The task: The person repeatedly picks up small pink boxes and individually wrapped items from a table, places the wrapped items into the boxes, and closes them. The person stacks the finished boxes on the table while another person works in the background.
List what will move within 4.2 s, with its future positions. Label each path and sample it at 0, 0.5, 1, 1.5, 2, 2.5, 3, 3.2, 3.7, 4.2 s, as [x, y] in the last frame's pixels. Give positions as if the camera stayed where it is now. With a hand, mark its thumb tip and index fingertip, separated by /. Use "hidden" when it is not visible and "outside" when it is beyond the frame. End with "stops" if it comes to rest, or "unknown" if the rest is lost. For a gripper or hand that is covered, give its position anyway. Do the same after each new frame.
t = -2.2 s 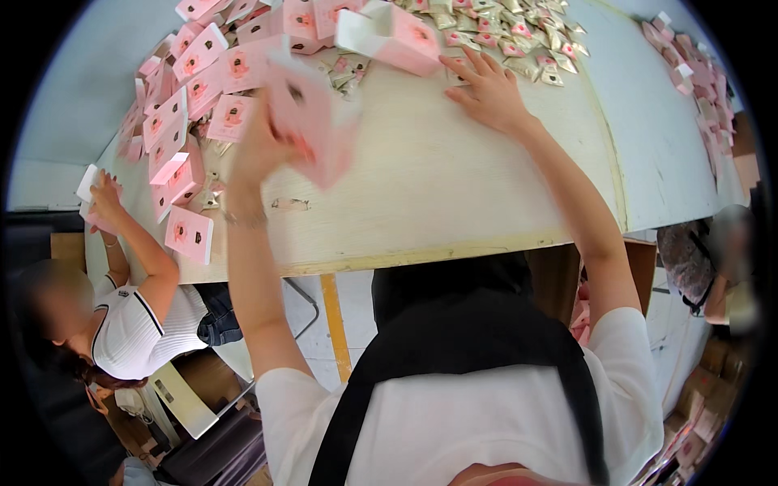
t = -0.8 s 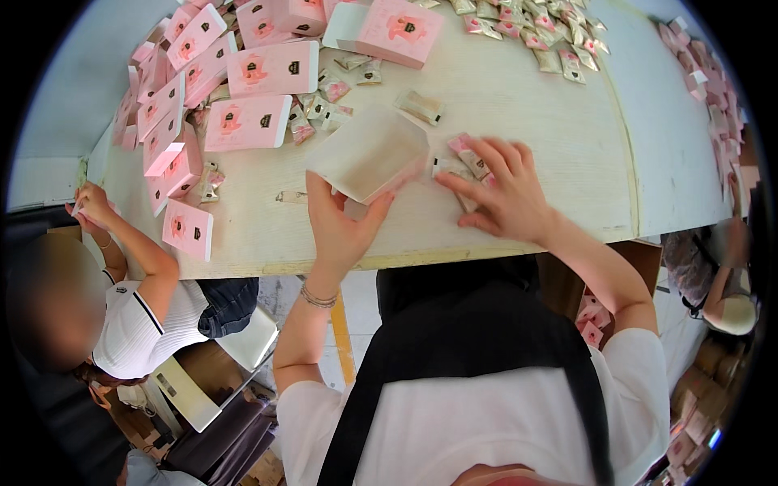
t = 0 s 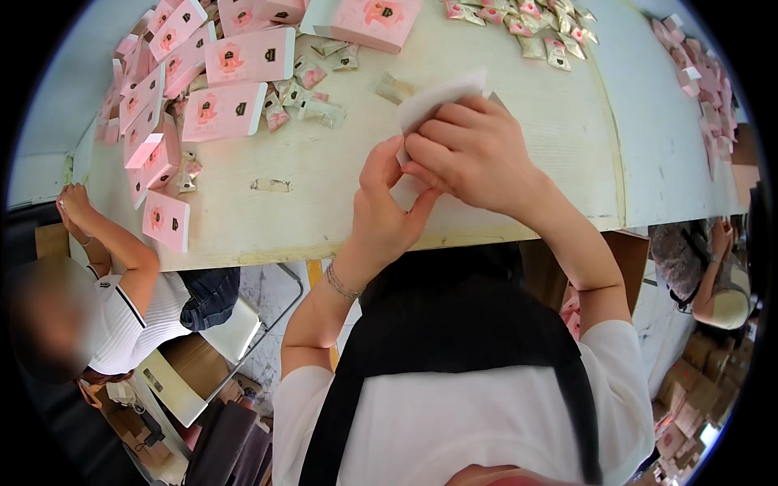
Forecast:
pink carton: [440, 128] [433, 141] [438, 174] [427, 169] [534, 176] hidden hidden hidden hidden hidden
pink carton: [371, 19] [371, 19] [371, 19] [371, 19] [378, 8] [362, 159] [356, 202] [346, 193] [351, 192] [362, 150]
handful of gold and pink packets: [447, 136] [422, 166] hidden hidden hidden hidden hidden hidden hidden hidden
handful of gold and pink packets: hidden hidden hidden hidden hidden [496, 18] [467, 76] [419, 92] [430, 86] [459, 88]
left hand: [436, 188]/[393, 141] [422, 191]/[384, 153] [419, 193]/[381, 152] [418, 202]/[378, 158] [372, 14]/[338, 2] [362, 199]/[358, 192] [376, 224]/[359, 225] [363, 218]/[348, 224] [353, 224]/[349, 214] [372, 197]/[368, 184]
right hand: [407, 166]/[420, 149] [453, 194]/[451, 162] [463, 194]/[440, 171] [448, 189]/[423, 166] [552, 200]/[543, 179] [490, 54]/[490, 20] [431, 90]/[427, 69] [389, 108]/[377, 83] [402, 112]/[400, 69] [436, 111]/[433, 96]

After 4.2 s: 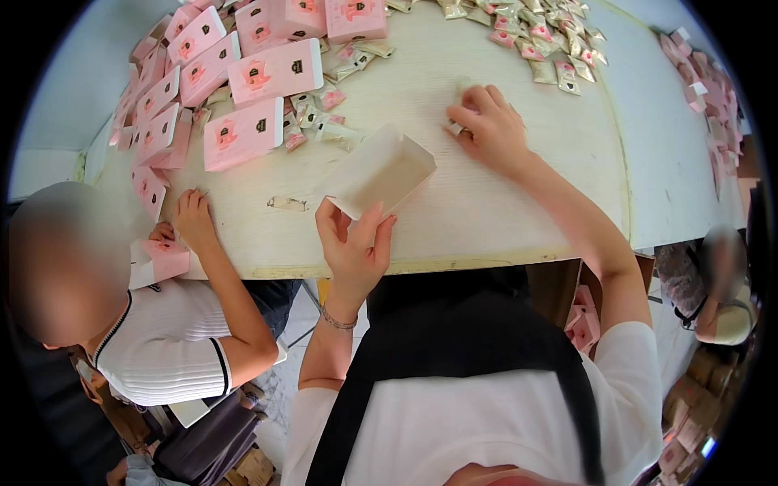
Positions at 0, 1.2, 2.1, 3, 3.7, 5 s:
pink carton: [381, 174] [424, 157] [451, 166] [453, 185] hidden hidden
handful of gold and pink packets: [474, 112] [453, 145] [452, 176] hidden hidden hidden
heap of gold and pink packets: hidden hidden hidden hidden [326, 91] [383, 210]
left hand: [387, 218]/[385, 206] [431, 209]/[427, 196] [434, 208]/[426, 184] [436, 206]/[400, 154] [364, 123]/[361, 85] [398, 253]/[370, 191]
right hand: [451, 134]/[449, 119] [460, 155]/[448, 145] [500, 151]/[488, 105] [475, 203]/[453, 184] [639, 290]/[647, 278] [397, 224]/[384, 161]

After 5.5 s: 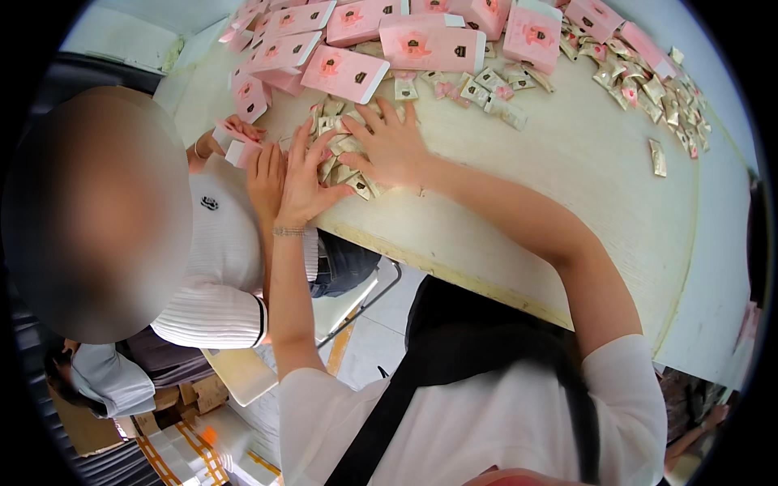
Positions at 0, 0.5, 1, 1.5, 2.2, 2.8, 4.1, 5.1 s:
pink carton: [432, 46] [427, 33] [455, 42] [455, 42] [455, 42] [455, 42] [455, 42] [587, 153]
pink carton: [344, 73] [341, 55] [342, 37] [341, 46] stops
heap of gold and pink packets: [344, 152] [374, 159] [374, 159] [374, 159] [374, 159] [374, 159] [335, 134] [351, 103]
bunch of gold and pink packets: hidden hidden [651, 95] [634, 135] [564, 205] [441, 184] [376, 158] hidden
left hand: [351, 184]/[328, 132] [359, 84]/[352, 46] [354, 57]/[355, 24] [349, 100]/[342, 78] [385, 88]/[368, 48] [406, 48]/[409, 34] [355, 170]/[320, 129] [422, 166]/[389, 98]
right hand: [348, 159]/[350, 119] [456, 81]/[440, 64] [642, 84]/[644, 70] [636, 142]/[640, 115] [553, 265]/[562, 195] [438, 125]/[433, 99] [393, 199]/[375, 127] [584, 199]/[589, 193]

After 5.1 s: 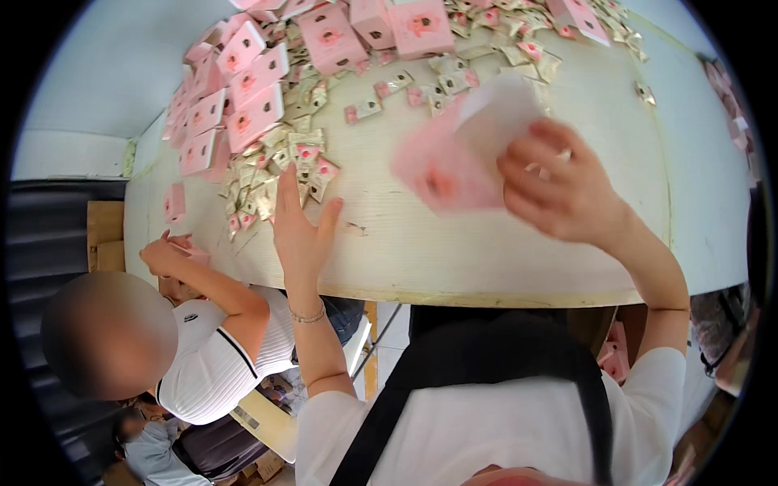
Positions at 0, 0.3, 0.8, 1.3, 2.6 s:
pink carton: [468, 152] [425, 208] [388, 261] [369, 275] [437, 216]
pink carton: [579, 18] [579, 18] [579, 18] [579, 18] [511, 106]
left hand: [354, 209]/[303, 158] [451, 247]/[404, 195] [441, 272]/[373, 278] [425, 261]/[352, 268] [470, 225]/[432, 203]
right hand: [511, 185]/[512, 177] [525, 172]/[538, 127] [650, 49]/[659, 49] outside [535, 130]/[514, 54]

